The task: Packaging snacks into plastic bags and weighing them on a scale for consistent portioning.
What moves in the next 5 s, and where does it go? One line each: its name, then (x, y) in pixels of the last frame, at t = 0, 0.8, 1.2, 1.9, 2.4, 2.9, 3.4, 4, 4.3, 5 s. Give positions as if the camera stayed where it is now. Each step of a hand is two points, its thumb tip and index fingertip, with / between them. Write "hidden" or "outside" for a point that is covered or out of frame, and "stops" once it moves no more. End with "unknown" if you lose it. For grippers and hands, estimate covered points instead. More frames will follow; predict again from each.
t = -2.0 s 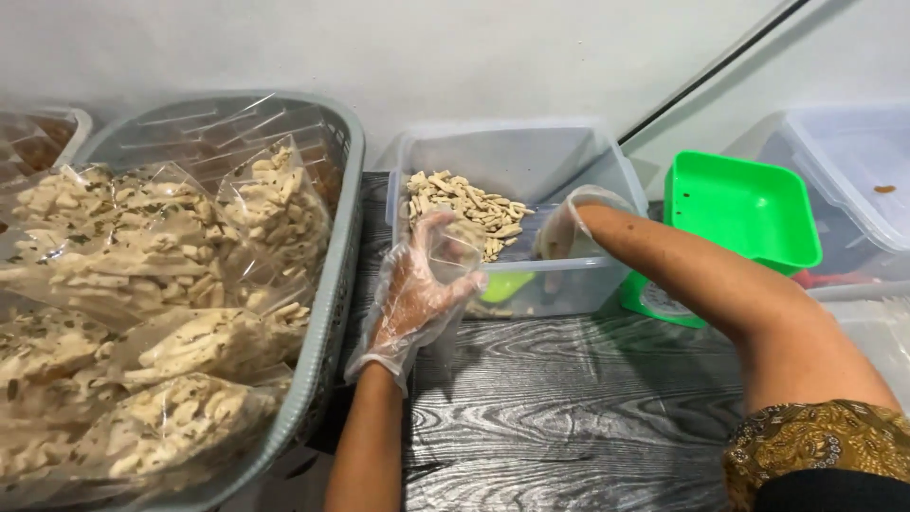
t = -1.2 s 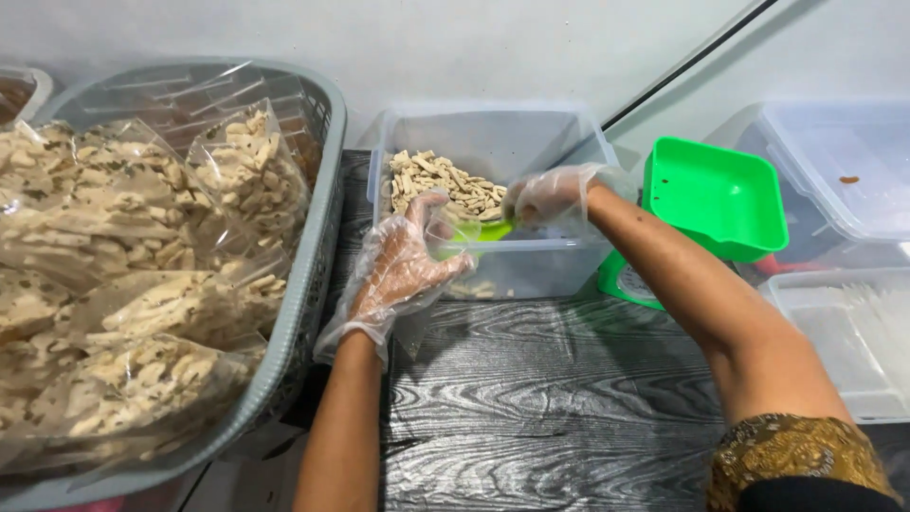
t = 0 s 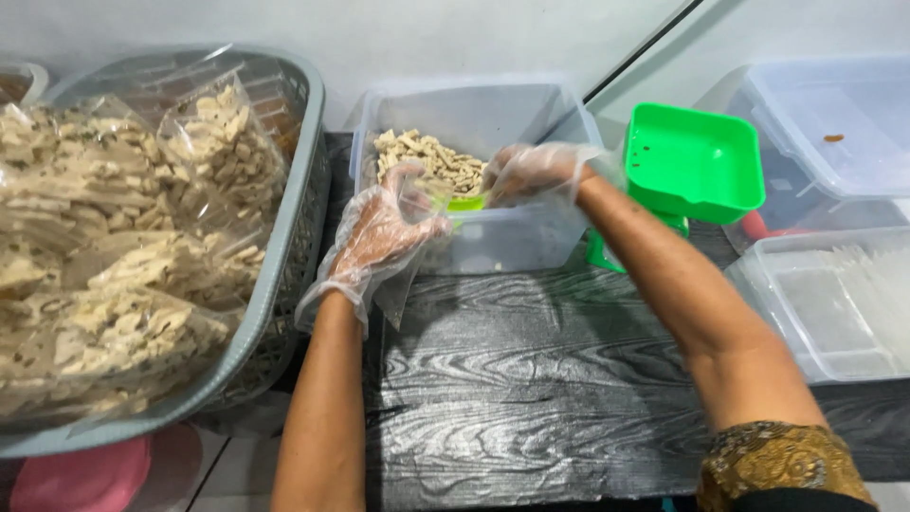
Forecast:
lime green plastic scoop: (469, 203) (463, 145) (472, 127) (448, 242) (492, 154) (461, 149) (483, 145) (440, 251) (458, 216) (466, 145)
right hand: (496, 214)/(487, 201) (507, 114)/(516, 149) (513, 160)/(533, 176) (474, 217)/(477, 213) (547, 150)/(529, 147) (535, 136)/(557, 156) (522, 136)/(538, 163) (465, 221)/(461, 211) (490, 213)/(489, 202) (515, 134)/(533, 158)

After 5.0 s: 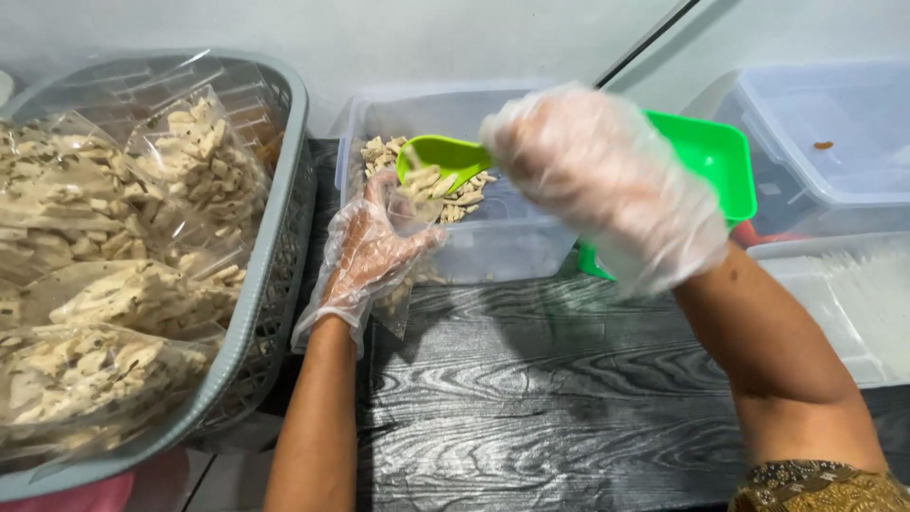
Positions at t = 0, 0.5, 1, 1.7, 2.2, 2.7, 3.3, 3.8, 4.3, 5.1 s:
lime green plastic scoop: (455, 158) (477, 159) (477, 154) (477, 144) (490, 196) (498, 230) (439, 244) (485, 145) (425, 176) (469, 248)
right hand: (505, 146)/(524, 171) (493, 176)/(486, 192) (453, 224)/(451, 224) (538, 141)/(514, 131) (458, 164)/(485, 193) (492, 188)/(513, 198) (484, 223)/(479, 219) (546, 145)/(523, 147) (465, 129)/(473, 168) (473, 195)/(470, 210)

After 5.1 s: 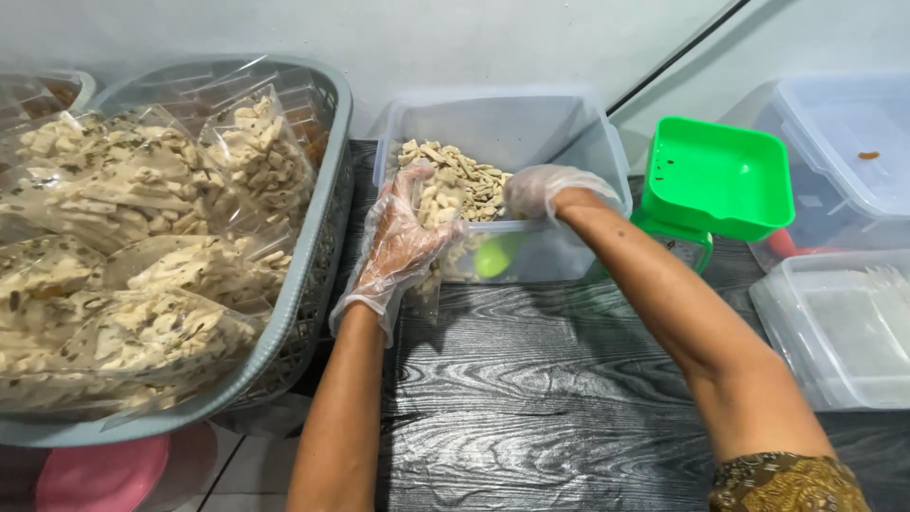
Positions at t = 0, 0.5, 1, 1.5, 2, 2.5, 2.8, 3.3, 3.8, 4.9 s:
lime green plastic scoop: (498, 250) (466, 244) (510, 160) (498, 160) (446, 159) (516, 153) (513, 200) (509, 256) stops
small clear plastic snack bag: (437, 249) (437, 248) (439, 247) (443, 249) (440, 245) (444, 232) (488, 269) (516, 296) (536, 309) (551, 291)
left hand: (469, 234)/(433, 175) (468, 232)/(433, 174) (463, 229)/(433, 173) (475, 234)/(432, 170) (481, 231)/(437, 166) (487, 241)/(436, 172) (537, 301)/(484, 226) (555, 321)/(502, 263) (559, 340)/(514, 270) (500, 306)/(500, 305)
right hand: (504, 198)/(500, 213) (494, 239)/(486, 238) (552, 159)/(542, 157) (543, 124)/(567, 138) (502, 117)/(513, 155) (549, 162)/(559, 172) (539, 221)/(537, 218) (520, 317)/(527, 299) (550, 296)/(555, 292) (594, 255)/(601, 270)

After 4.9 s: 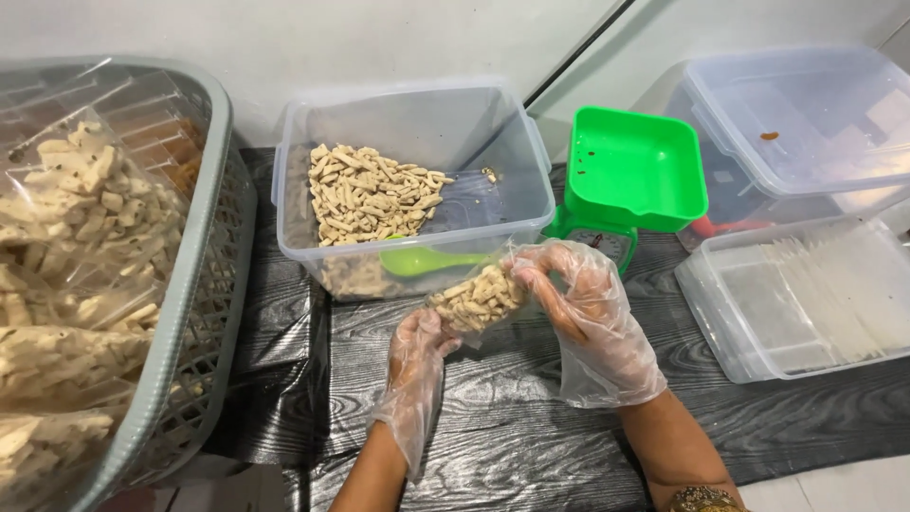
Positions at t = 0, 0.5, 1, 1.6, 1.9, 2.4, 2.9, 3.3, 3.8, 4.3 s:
small clear plastic snack bag: (478, 299) (482, 304) (479, 308) (488, 315) (456, 318) (462, 322) (588, 263) (663, 125) (649, 145) (653, 148)
left hand: (432, 314)/(433, 313) (435, 316)/(435, 312) (451, 324)/(444, 312) (431, 312)/(430, 300) (487, 358)/(452, 286) (484, 350)/(462, 315) (484, 355)/(475, 311) (478, 345)/(473, 311) stops
right hand: (511, 267)/(520, 281) (524, 276)/(530, 292) (528, 279)/(528, 294) (491, 305)/(498, 302) (477, 322)/(465, 300) (462, 362)/(438, 303) (586, 290)/(576, 226) (668, 121)/(685, 76) (685, 139)/(705, 60) (659, 370)/(628, 316)

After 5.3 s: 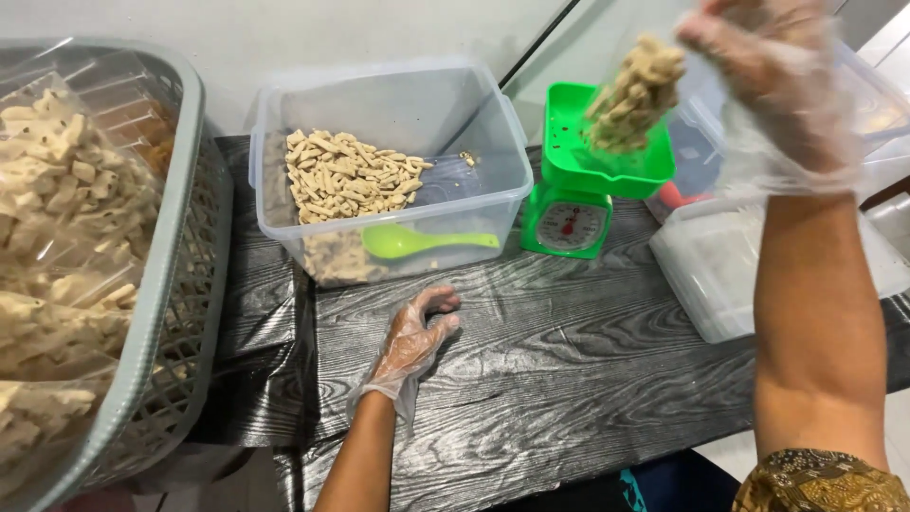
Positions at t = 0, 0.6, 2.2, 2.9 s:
small clear plastic snack bag: (636, 94) (451, 358) (449, 354) (454, 363)
left hand: (457, 318)/(453, 289) (450, 324)/(458, 300) (421, 297)/(439, 296) (428, 342)/(431, 317)
right hand: (683, 25)/(706, 11) (440, 298)/(443, 305) (467, 284)/(473, 293) (466, 290)/(475, 303)

